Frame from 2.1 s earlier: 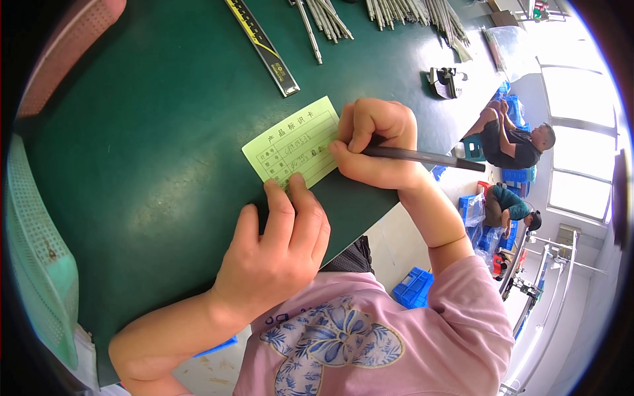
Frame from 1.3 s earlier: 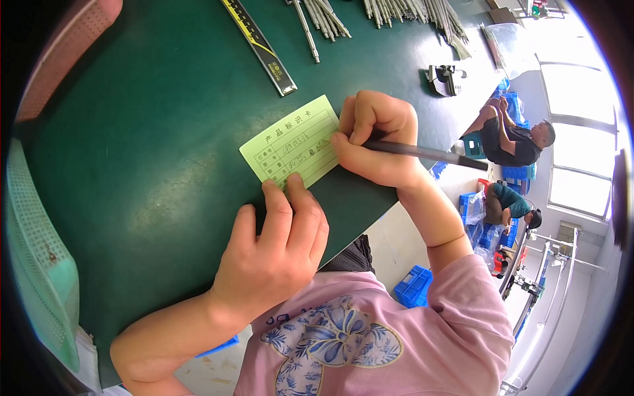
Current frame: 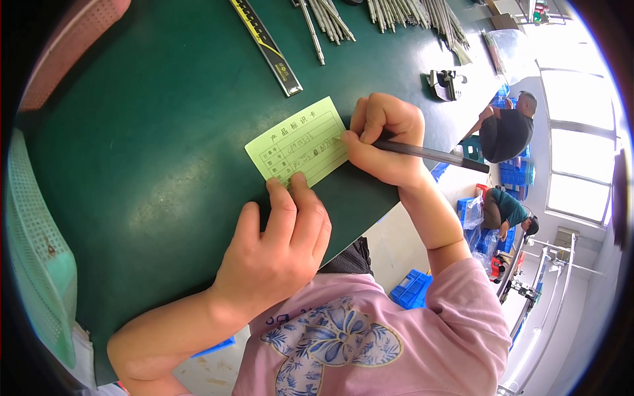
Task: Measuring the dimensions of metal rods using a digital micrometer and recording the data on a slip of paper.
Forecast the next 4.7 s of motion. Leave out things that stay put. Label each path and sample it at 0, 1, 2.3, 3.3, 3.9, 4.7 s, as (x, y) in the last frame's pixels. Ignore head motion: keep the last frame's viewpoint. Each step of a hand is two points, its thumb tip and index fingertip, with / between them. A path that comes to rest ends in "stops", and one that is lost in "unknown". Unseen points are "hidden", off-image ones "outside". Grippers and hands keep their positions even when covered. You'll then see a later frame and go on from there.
green paper record slip: hidden (295, 147) (362, 189) (374, 186) stops
black pen: (416, 151) (383, 143) (362, 210) (464, 168) hidden hidden
right hand: (351, 134)/(380, 139) (340, 111)/(333, 87) (362, 204)/(359, 201) (466, 158)/(464, 150) (410, 5)/(424, 18) (478, 68)/(483, 74)

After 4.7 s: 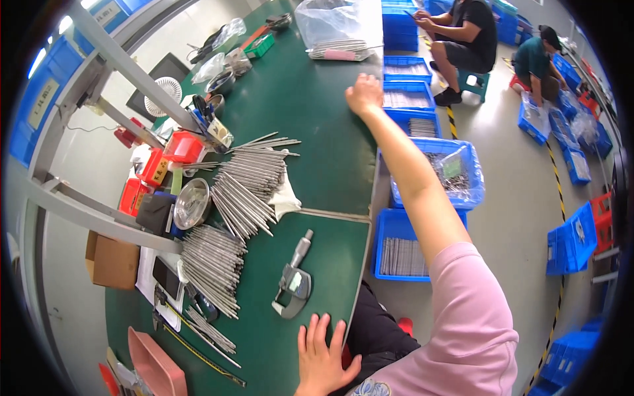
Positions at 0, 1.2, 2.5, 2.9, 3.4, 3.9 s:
clear plastic bag of metal rods: (339, 30) (329, 59) (348, 115) (384, 161) outside outside
left hand: (357, 355)/(342, 324) (350, 351)/(346, 323) (365, 346)/(351, 312) (370, 340)/(347, 302) (285, 380)/(296, 347) outside/(228, 394)
right hand: (350, 88)/(361, 80) (331, 99)/(337, 101) (337, 90)/(357, 94) (380, 105)/(372, 115) (249, 349)/(250, 338) (193, 391)/(200, 390)

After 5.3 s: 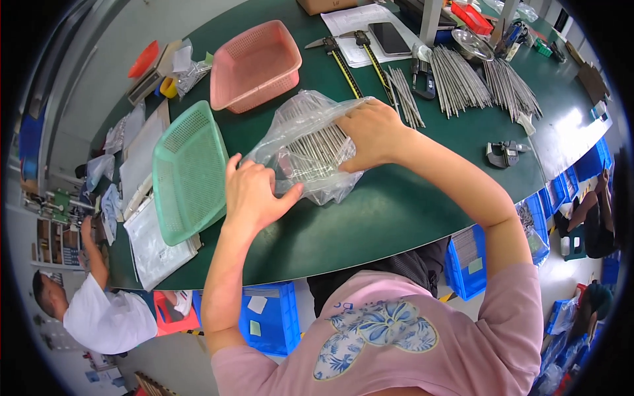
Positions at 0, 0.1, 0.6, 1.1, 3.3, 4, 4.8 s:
clear plastic bag of metal rods: (309, 147) (308, 147) (319, 147) (324, 152) stops
digital micrometer: (504, 153) (504, 153) (504, 153) (504, 153) (473, 212) (471, 212) (468, 209)
left hand: (298, 189)/(270, 191) (295, 180)/(270, 182) (311, 164)/(300, 168) (308, 148)/(295, 154) (425, 214)/(428, 210) (421, 216)/(424, 212) (420, 209)/(419, 206)
right hand: (348, 162)/(344, 126) (352, 175)/(346, 135) (352, 193)/(341, 177) (513, 150)/(525, 156) (501, 193)/(464, 199) (498, 187)/(456, 195) (492, 183)/(450, 192)

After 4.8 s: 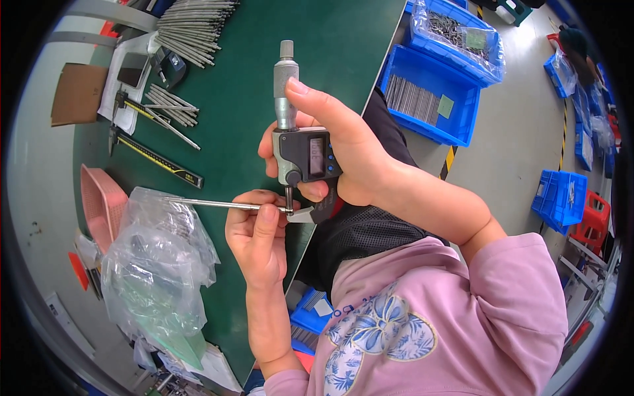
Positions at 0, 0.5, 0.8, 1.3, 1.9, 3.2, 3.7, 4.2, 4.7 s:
digital micrometer: (302, 153) (302, 152) (305, 151) (302, 151) (302, 151) (320, 135) (317, 137) (331, 198) (348, 183)
thin metal rod: (228, 204) (230, 207) (231, 207) (231, 210) (230, 209) (259, 197) (287, 237) (247, 273) (264, 264)
left hand: (266, 206)/(269, 195) (263, 206)/(265, 193) (266, 207)/(267, 189) (272, 212)/(269, 190) (275, 210)/(271, 198) (281, 267)/(292, 256) (287, 305)/(311, 282) (299, 239)/(286, 224) (326, 253)/(317, 243)
right hand: (301, 75)/(270, 152) (304, 81)/(269, 148) (305, 78)/(270, 145) (294, 81)/(270, 147) (295, 84)/(268, 147) (304, 81)/(285, 124) (296, 170)/(288, 149) (314, 230)/(305, 203) (342, 100)/(309, 183)

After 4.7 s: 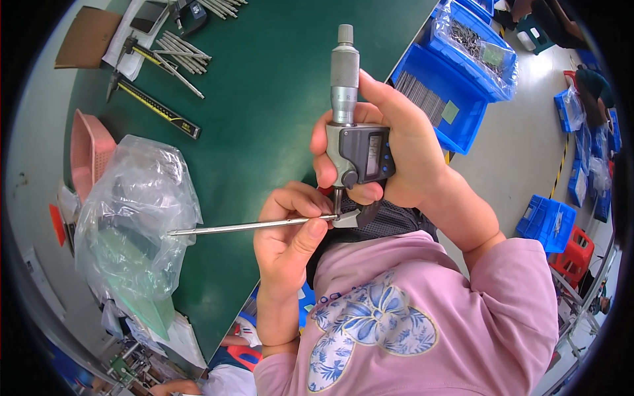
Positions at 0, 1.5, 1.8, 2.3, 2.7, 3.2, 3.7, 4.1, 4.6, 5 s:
digital micrometer: (357, 151) (373, 140) (367, 141) (363, 142) (363, 142) (360, 143) (362, 146) (358, 142) (365, 156) outside
thin metal rod: (253, 226) (272, 186) (269, 187) (262, 192) (261, 191) (259, 194) (264, 198) (260, 191) (289, 144) outside
left hand: (323, 222)/(313, 211) (324, 195)/(315, 186) (323, 197)/(316, 188) (321, 198)/(312, 189) (319, 199)/(310, 188) (320, 202)/(312, 189) (323, 210)/(313, 192) (321, 203)/(311, 189) (365, 188)/(329, 129) (190, 252)/(173, 235)
right hand: (367, 67)/(317, 143) (384, 63)/(331, 138) (385, 64)/(331, 132) (381, 67)/(326, 127) (379, 69)/(327, 133) (373, 69)/(322, 129) (372, 72)/(325, 139) (369, 71)/(324, 136) (346, 186)/(342, 156) outside

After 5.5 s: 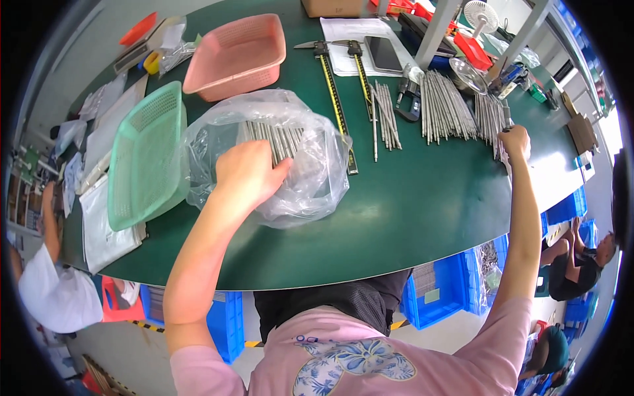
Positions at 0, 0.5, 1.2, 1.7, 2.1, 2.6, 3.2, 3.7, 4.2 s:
digital micrometer: (508, 127) (504, 189) (437, 280) (448, 286) (452, 287) (451, 284) stops
thin metal rod: hidden (265, 155) (356, 260) (381, 264) (395, 266) (401, 263) (398, 256) (398, 259) (393, 253)
left hand: (284, 166)/(263, 169) (256, 166)/(243, 185) (393, 292)/(399, 286) (406, 298)/(409, 295) (412, 299)/(413, 295) (412, 289)/(410, 282) (409, 284)/(405, 275) (409, 290)/(407, 279) (404, 278)/(400, 269)
right hand: (502, 137)/(507, 133) (489, 182)/(493, 178) (471, 252)/(434, 262) (476, 260)/(444, 267) (482, 263)/(445, 269) (481, 260)/(445, 264) (474, 256)/(447, 257) (477, 256)/(441, 262) (479, 255)/(438, 263)

